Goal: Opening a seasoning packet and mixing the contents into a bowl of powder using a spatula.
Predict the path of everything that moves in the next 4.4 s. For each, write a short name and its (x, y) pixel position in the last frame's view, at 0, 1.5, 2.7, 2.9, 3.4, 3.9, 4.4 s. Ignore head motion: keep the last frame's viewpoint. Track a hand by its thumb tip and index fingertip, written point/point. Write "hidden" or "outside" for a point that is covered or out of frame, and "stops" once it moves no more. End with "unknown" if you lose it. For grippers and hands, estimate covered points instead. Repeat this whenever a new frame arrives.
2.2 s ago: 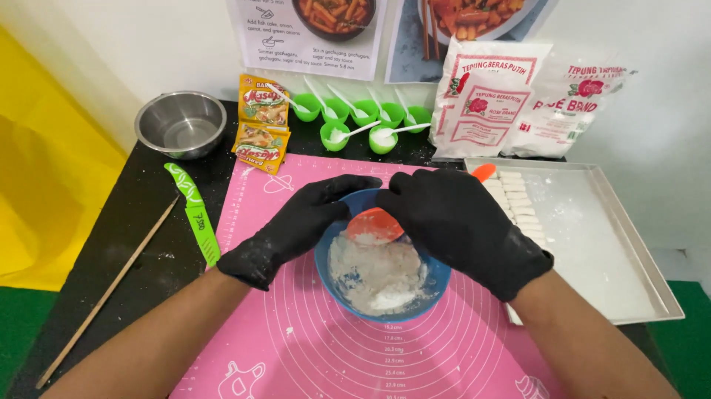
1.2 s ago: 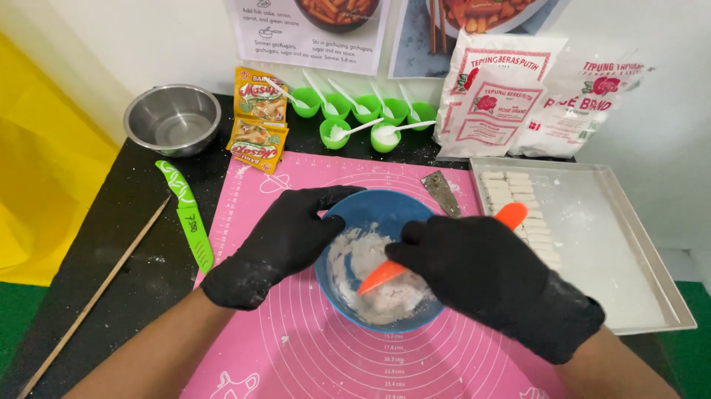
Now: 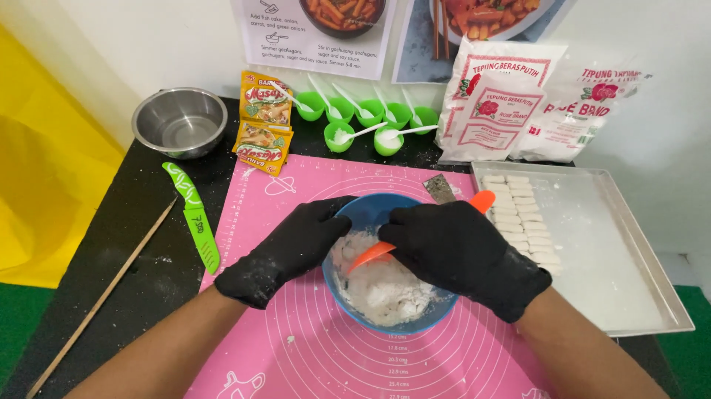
orange plastic spatula: (378, 250) (374, 260) (358, 244) (379, 245) (365, 241) (380, 255) (395, 248)
left hand: (355, 220)/(365, 200) (359, 214)/(375, 206) (352, 223)/(372, 203) (345, 228)/(369, 206) (344, 218)/(371, 199) (342, 218)/(356, 215) (341, 222)/(339, 219)
right hand: (397, 250)/(393, 239) (378, 270)/(385, 250) (378, 250)/(378, 234) (386, 255)/(388, 232) (382, 235)/(384, 222) (406, 253)/(390, 240) (406, 264)/(416, 252)

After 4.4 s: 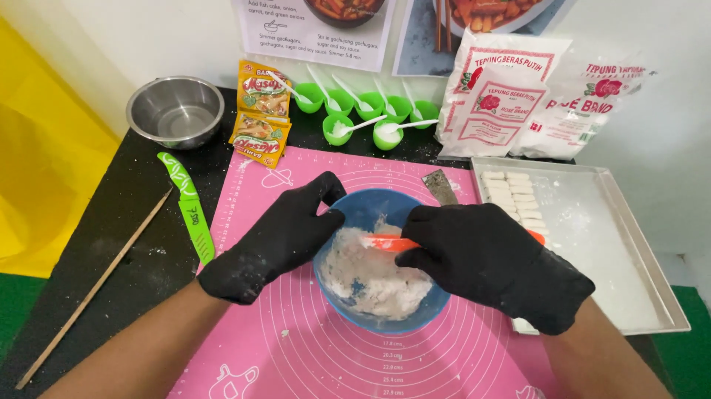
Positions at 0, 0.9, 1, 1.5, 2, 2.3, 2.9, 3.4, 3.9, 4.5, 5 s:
orange plastic spatula: (393, 243) (391, 259) (397, 247) (387, 242) (363, 256) (356, 275) (392, 230) (384, 241) (366, 251) (383, 293) (391, 237)
left hand: (339, 216)/(337, 213) (333, 219)/(360, 200) (336, 224)/(359, 206) (344, 220)/(365, 196) (344, 211)/(362, 193) (331, 223)/(360, 192) (355, 217)/(364, 202) (352, 223)/(367, 202) (342, 225)/(365, 199) (333, 235)/(359, 196) (345, 215)/(365, 199)
right hand: (403, 259)/(414, 248) (399, 273)/(400, 257) (404, 263)/(418, 254) (389, 259)/(403, 249) (369, 276)/(379, 263) (374, 296)/(380, 288) (395, 249)/(419, 246) (389, 257)/(404, 251) (374, 282)/(348, 247) (395, 308)/(409, 296) (401, 256)/(396, 230)

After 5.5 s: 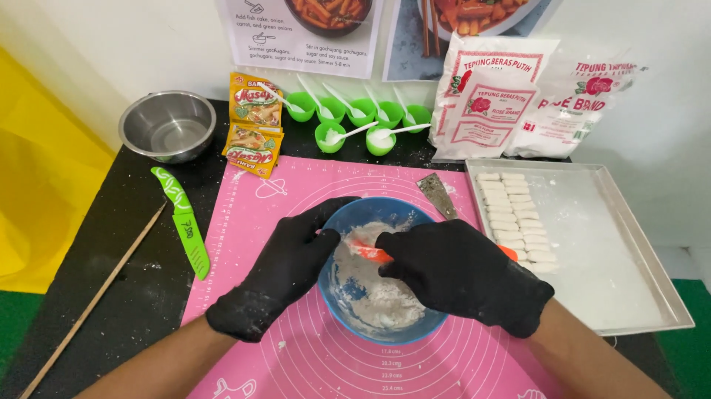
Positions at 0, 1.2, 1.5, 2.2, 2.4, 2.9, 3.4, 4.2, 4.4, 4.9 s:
orange plastic spatula: (373, 253) (356, 255) (350, 280) (378, 243) (374, 246) (368, 253) (358, 259) (352, 267) (351, 271) (348, 286)
left hand: (339, 232)/(359, 203) (329, 231)/(357, 209) (327, 231)/(351, 202) (348, 235)/(361, 223) (342, 241)/(359, 223) (344, 236)/(360, 223) (335, 240)/(357, 220) (333, 238)/(357, 220) (332, 240)/(356, 220) (330, 240)/(355, 210)
right hand: (386, 273)/(378, 249) (377, 279)/(364, 262) (365, 303)/(341, 279) (385, 261)/(402, 253) (382, 266)/(398, 257) (381, 275)/(387, 264) (376, 287)/(376, 273) (379, 295)/(347, 268) (371, 300)/(352, 277) (366, 312)/(364, 297)

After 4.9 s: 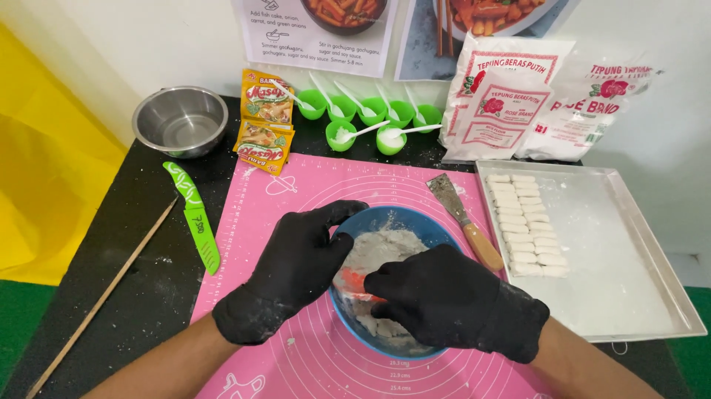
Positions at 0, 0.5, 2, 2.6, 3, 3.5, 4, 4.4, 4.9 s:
orange plastic spatula: (357, 285) (376, 311) (400, 226) (376, 237) (401, 270) (384, 250) (384, 272) (383, 275) (389, 264)
left hand: (340, 238)/(365, 209) (340, 243)/(365, 210) (342, 246)/(359, 220) (343, 242)/(354, 218) (348, 248)/(358, 217) (349, 245)/(370, 223) (344, 245)/(372, 211) stops
right hand: (375, 311)/(373, 296) (384, 329)/(407, 324) (450, 220)/(420, 216) (405, 237)/(390, 229) (432, 262)/(406, 256) (414, 257)/(389, 234) (409, 264)/(388, 252) (419, 275)/(399, 263) (426, 265)/(399, 249)

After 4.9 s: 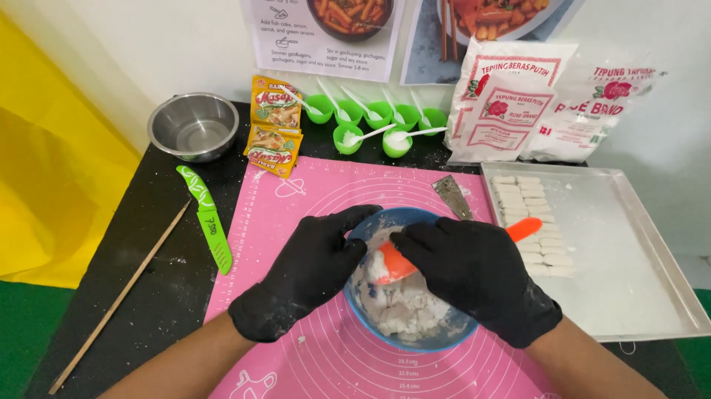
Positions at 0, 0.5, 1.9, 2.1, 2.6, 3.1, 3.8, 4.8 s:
orange plastic spatula: (396, 262) (396, 284) (411, 268) (409, 270) (395, 270) (386, 241) (406, 279) (398, 273)
left hand: (358, 239)/(378, 210) (360, 241)/(376, 209) (358, 249)/(374, 218) (358, 249)/(374, 220) (362, 246)/(375, 220) (357, 255)/(382, 219) (353, 250)/(380, 208) (361, 235)/(379, 214)
right hand: (432, 262)/(406, 247) (415, 282)/(395, 261) (399, 292)/(391, 259) (401, 296)/(388, 258) (409, 288)/(383, 254) (417, 250)/(399, 226) (431, 275)/(423, 272) (419, 266)/(419, 258)

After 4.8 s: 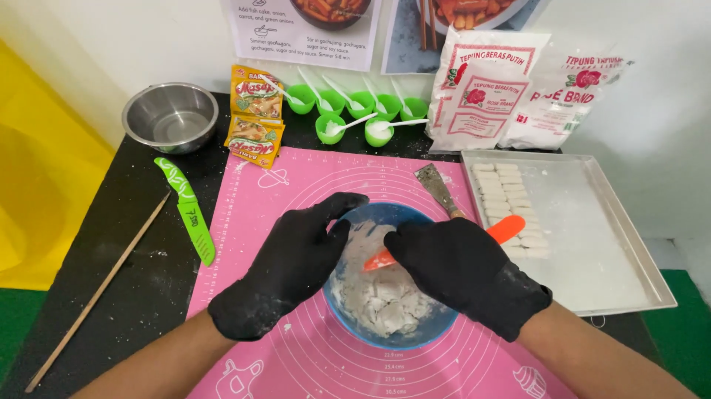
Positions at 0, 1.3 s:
left hand: (344, 221)/(361, 201) (333, 239)/(361, 203)
right hand: (403, 251)/(402, 244) (417, 249)/(399, 249)

